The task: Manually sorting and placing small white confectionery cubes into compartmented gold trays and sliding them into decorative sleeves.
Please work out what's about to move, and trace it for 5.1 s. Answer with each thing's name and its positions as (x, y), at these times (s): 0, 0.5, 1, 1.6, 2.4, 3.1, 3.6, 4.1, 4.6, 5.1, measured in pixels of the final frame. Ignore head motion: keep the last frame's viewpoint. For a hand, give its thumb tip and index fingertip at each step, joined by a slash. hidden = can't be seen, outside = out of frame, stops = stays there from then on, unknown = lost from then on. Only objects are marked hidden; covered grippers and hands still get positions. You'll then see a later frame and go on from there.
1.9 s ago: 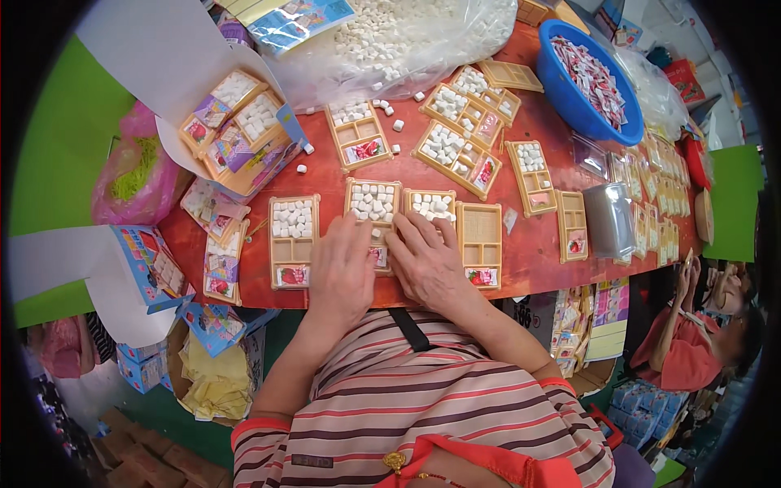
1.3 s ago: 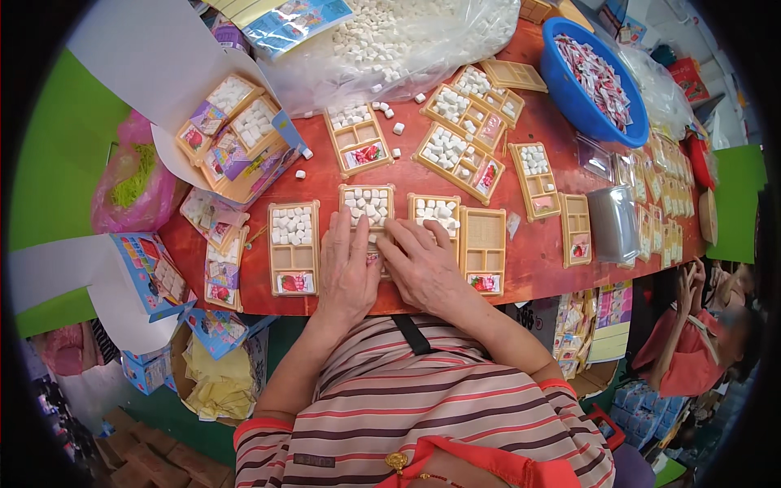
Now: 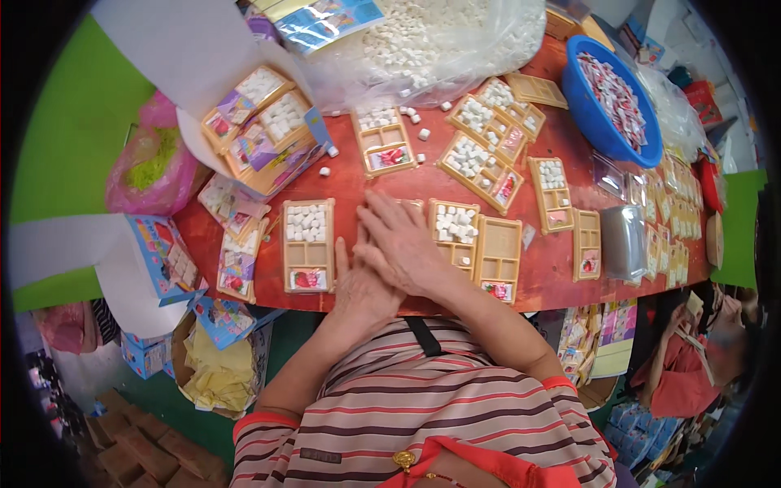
gold compartment tray with white cubes: (390, 244) (395, 273) (406, 281) (388, 236) (387, 225) (406, 236) (398, 233) stops
left hand: (408, 280)/(396, 229) (365, 307)/(363, 277) (344, 259)/(326, 216) (382, 301)/(381, 268) (388, 290)/(401, 255) (433, 321)/(459, 296) (422, 321)/(444, 296) (430, 329)/(451, 306) (437, 338)/(457, 316) (437, 338)/(459, 319)
right hand: (361, 250)/(365, 207) (355, 245)/(364, 202) (356, 261)/(360, 218) (358, 206)/(360, 176) (490, 331)/(488, 324) (449, 278)/(456, 248) (500, 272)/(517, 251) (494, 277)/(506, 255) (496, 282)/(502, 261) (506, 286)/(506, 270)

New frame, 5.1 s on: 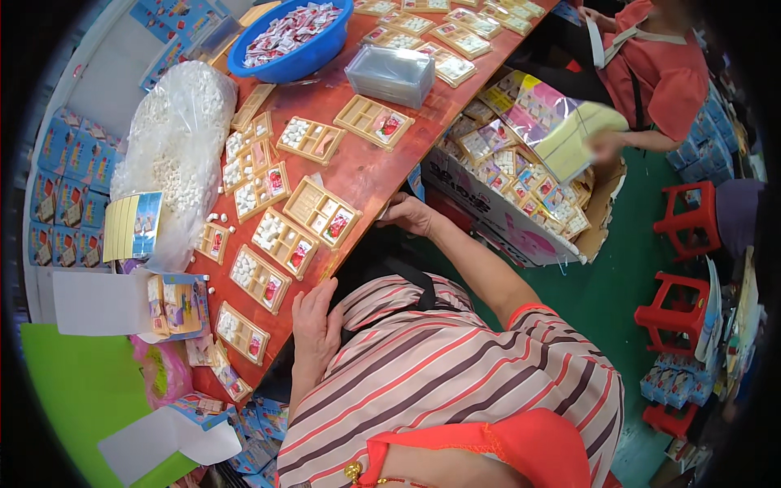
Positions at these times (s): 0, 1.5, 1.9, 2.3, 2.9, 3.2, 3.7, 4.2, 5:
purple printed label strip: (387, 211) (316, 270) (283, 290) (276, 304) (252, 333) (249, 355) (250, 356) (250, 336) (248, 336)
left hand: (338, 307)/(333, 281) (321, 278)/(336, 268) (291, 300)/(305, 286) (288, 316)/(299, 304) (257, 364)/(259, 354) (260, 375)/(257, 367) (248, 372)/(251, 369) (240, 354)/(247, 357) (241, 357)/(232, 361)
right hand: (379, 215)/(368, 206) (324, 255)/(294, 230) (266, 246)/(252, 229) (249, 282)/(242, 275) (215, 274)/(189, 257) (244, 334)/(234, 333) (251, 335)/(249, 330) (247, 312)/(249, 307) (249, 307)/(251, 303)

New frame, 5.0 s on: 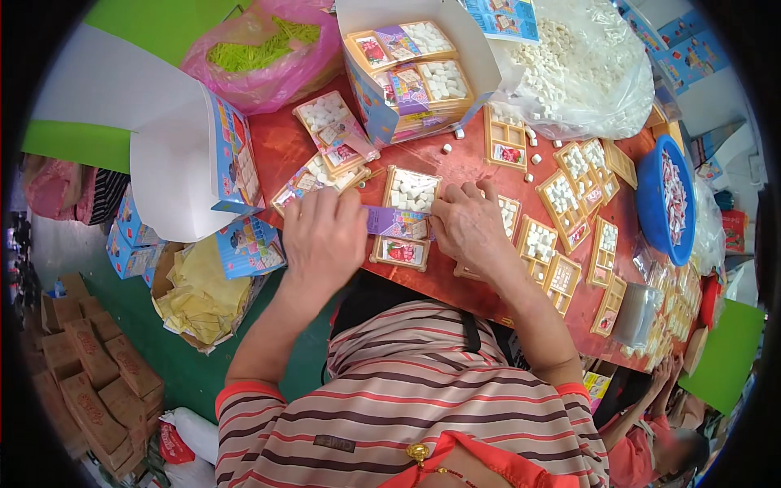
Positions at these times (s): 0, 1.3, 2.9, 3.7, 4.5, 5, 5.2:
gold compartment tray with white cubes: (405, 220) (408, 249) (409, 285) (439, 296) (397, 267) (384, 322) (381, 325)
purple printed label strip: (400, 223) (414, 257) (406, 307) (431, 316) (410, 288) (406, 316) (404, 317)
left hand: (364, 219)/(349, 202) (410, 303)/(418, 264) (377, 294)/(385, 260) (403, 298)/(422, 266) (363, 270)/(378, 233) (368, 291)/(390, 308) (368, 291)/(386, 313)
right hand: (438, 215)/(443, 215) (420, 224)/(412, 212) (420, 281)/(404, 269) (415, 297)/(409, 278) (448, 280)/(436, 275) (413, 324)/(411, 312) (410, 326)/(411, 314)

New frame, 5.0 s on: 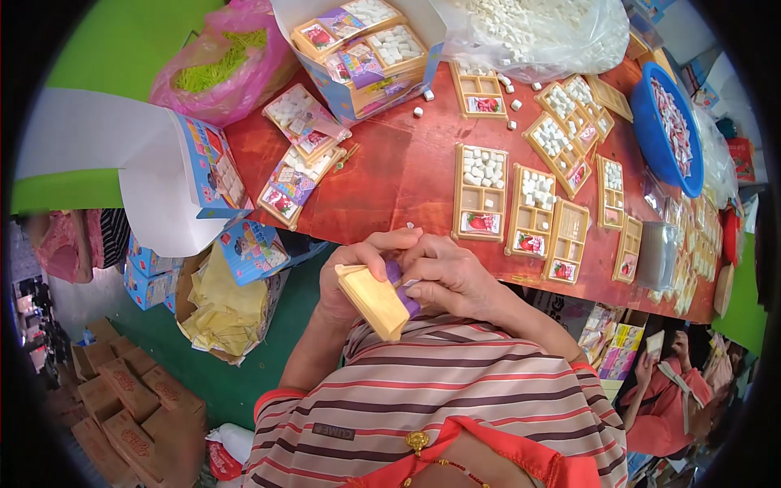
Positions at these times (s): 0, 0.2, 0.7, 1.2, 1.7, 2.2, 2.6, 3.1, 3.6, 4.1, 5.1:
gold compartment tray with white cubes: (379, 296) (377, 300) (386, 294) (398, 241) (391, 227) (395, 219) (399, 216) (393, 217) (396, 223) (394, 217) (404, 217)
purple printed label strip: (402, 287) (400, 288) (402, 293) (407, 261) (402, 245) (397, 240) (413, 231) (398, 226) (408, 230) stops
left hand: (357, 267)/(382, 281) (357, 267)/(380, 287) (380, 266)/(402, 252) (374, 236)/(385, 200) (398, 252)/(401, 211) (394, 237)/(337, 203) (405, 235)/(411, 218) (384, 224)/(394, 216) (392, 230)/(403, 225) (386, 229)/(399, 224) (395, 227)/(405, 226)
right hand: (412, 294)/(409, 282) (410, 297)/(408, 284) (408, 298)/(405, 286) (414, 263)/(411, 253) (413, 253)/(409, 239) (418, 249)/(412, 233) (421, 245)/(415, 229) (426, 234)/(432, 189) (428, 229)/(430, 222) (421, 244)/(416, 222) (425, 227)/(431, 197)

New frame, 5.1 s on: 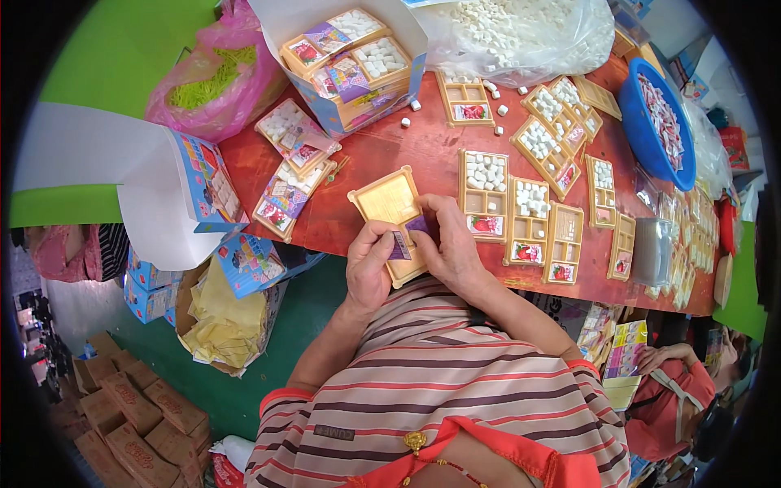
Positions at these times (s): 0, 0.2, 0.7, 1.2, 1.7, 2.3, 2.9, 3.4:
gold compartment tray with white cubes: (395, 226) (397, 226) (402, 226) (407, 223) (409, 221) (413, 219) (411, 222) (404, 222)
purple printed label strip: (404, 238) (405, 238) (413, 240) (422, 234) (426, 229) (430, 226) (416, 228) (411, 230)
left hand: (386, 236)/(396, 234) (387, 236)/(398, 237) (403, 233)/(411, 232) (411, 229)/(415, 230) (413, 226)/(417, 223) (421, 231)/(422, 217) (413, 233)/(371, 187) (398, 220)/(394, 193)
right hand: (417, 235)/(421, 205) (415, 232)/(422, 185) (420, 231)/(423, 189) (427, 226)/(426, 183) (430, 240)/(424, 189) (428, 230)/(427, 186) (422, 228)/(421, 188) (422, 224)/(416, 190)

